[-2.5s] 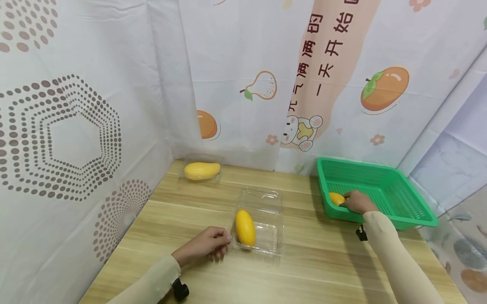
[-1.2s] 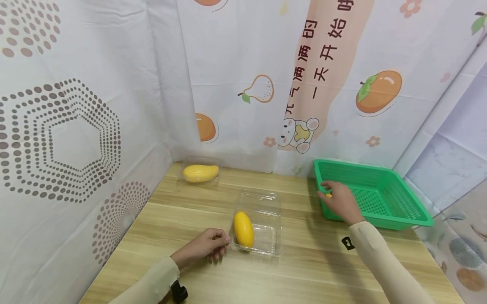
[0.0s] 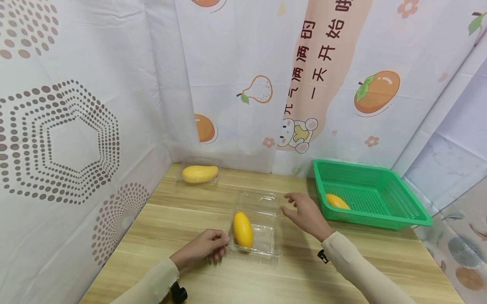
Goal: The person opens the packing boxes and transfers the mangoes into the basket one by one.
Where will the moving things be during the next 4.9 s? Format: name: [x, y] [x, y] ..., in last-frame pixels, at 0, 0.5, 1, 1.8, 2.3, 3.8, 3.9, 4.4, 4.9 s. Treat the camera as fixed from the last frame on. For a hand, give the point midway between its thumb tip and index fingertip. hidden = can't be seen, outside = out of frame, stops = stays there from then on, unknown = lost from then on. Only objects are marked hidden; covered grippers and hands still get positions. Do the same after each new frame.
small yellow mango: [243, 230] [243, 230] [243, 230] [242, 228] [245, 228] [247, 224] [247, 223] [253, 217] [259, 210]
clear plastic clamshell box: [256, 224] [256, 224] [256, 224] [254, 214] [254, 215] [254, 215] [254, 215] [254, 226] [254, 224]
right hand: [282, 204] [269, 211] [253, 220] [239, 229] [243, 230] [246, 231] [246, 230] [252, 223] [258, 215]

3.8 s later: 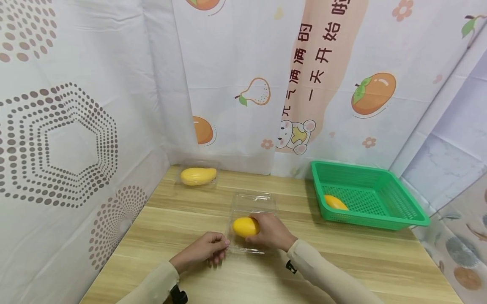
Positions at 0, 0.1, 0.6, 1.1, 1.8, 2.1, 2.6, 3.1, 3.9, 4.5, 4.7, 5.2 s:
small yellow mango: [247, 226] [247, 225] [252, 219] [258, 212] [268, 204] [274, 199] [283, 192] [293, 187] [310, 181] [324, 181] [329, 181] [338, 184]
clear plastic clamshell box: [253, 217] [253, 217] [254, 228] [254, 226] stops
right hand: [245, 233] [246, 232] [251, 225] [258, 217] [267, 209] [272, 204] [281, 197] [291, 190] [310, 185] [324, 184] [329, 184] [339, 187]

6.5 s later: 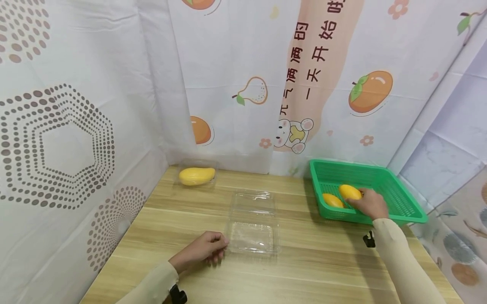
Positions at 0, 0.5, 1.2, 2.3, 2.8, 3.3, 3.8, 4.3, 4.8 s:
clear plastic clamshell box: [253, 223] [253, 223] [253, 223] [253, 223] [254, 224] [254, 224] [253, 224] [262, 216] [277, 205]
left hand: [224, 249] [224, 250] [224, 249] [224, 250] [224, 250] [224, 250] [225, 251] [238, 240] [256, 224]
right hand: [352, 198] [354, 200] [354, 202] [356, 200] [329, 199] [297, 224] [279, 243] [291, 230] [306, 220]

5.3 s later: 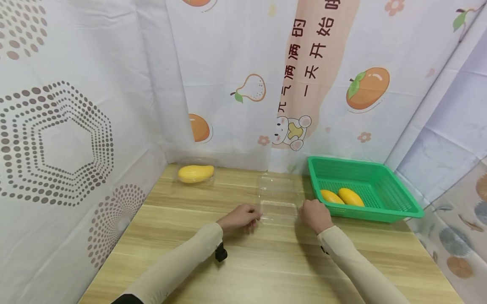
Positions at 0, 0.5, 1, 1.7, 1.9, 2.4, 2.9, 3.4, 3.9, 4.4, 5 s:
left hand: [259, 219] [248, 220] [235, 232] [229, 245] [226, 242] [204, 212] [177, 187] [163, 183] [165, 182] [168, 181] [169, 180]
right hand: [306, 214] [308, 212] [297, 227] [288, 244] [283, 242] [256, 233] [227, 214] [215, 203] [210, 194] [209, 189] [205, 186]

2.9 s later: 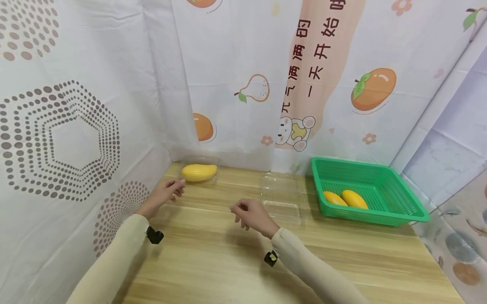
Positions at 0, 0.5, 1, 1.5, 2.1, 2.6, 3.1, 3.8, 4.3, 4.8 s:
clear plastic clamshell box with a long mango: [199, 172] [199, 172] [199, 172] [199, 172] [199, 172] [199, 171] [200, 174] [209, 179] [218, 195] [226, 211]
left hand: [180, 185] [167, 181] [169, 180] [172, 179] [173, 178] [174, 177] [178, 180] [185, 193] [192, 211] [199, 228]
right hand: [228, 212] [217, 202] [213, 193] [212, 188] [208, 185] [211, 179] [211, 184] [224, 194] [236, 215] [245, 236]

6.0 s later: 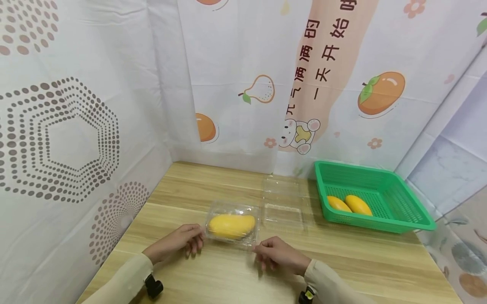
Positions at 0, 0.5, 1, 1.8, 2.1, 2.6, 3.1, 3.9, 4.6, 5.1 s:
right hand: [254, 259] [226, 261] [203, 242] [204, 239] [202, 237] [203, 238] [204, 231] [215, 235] [238, 234] [242, 237]

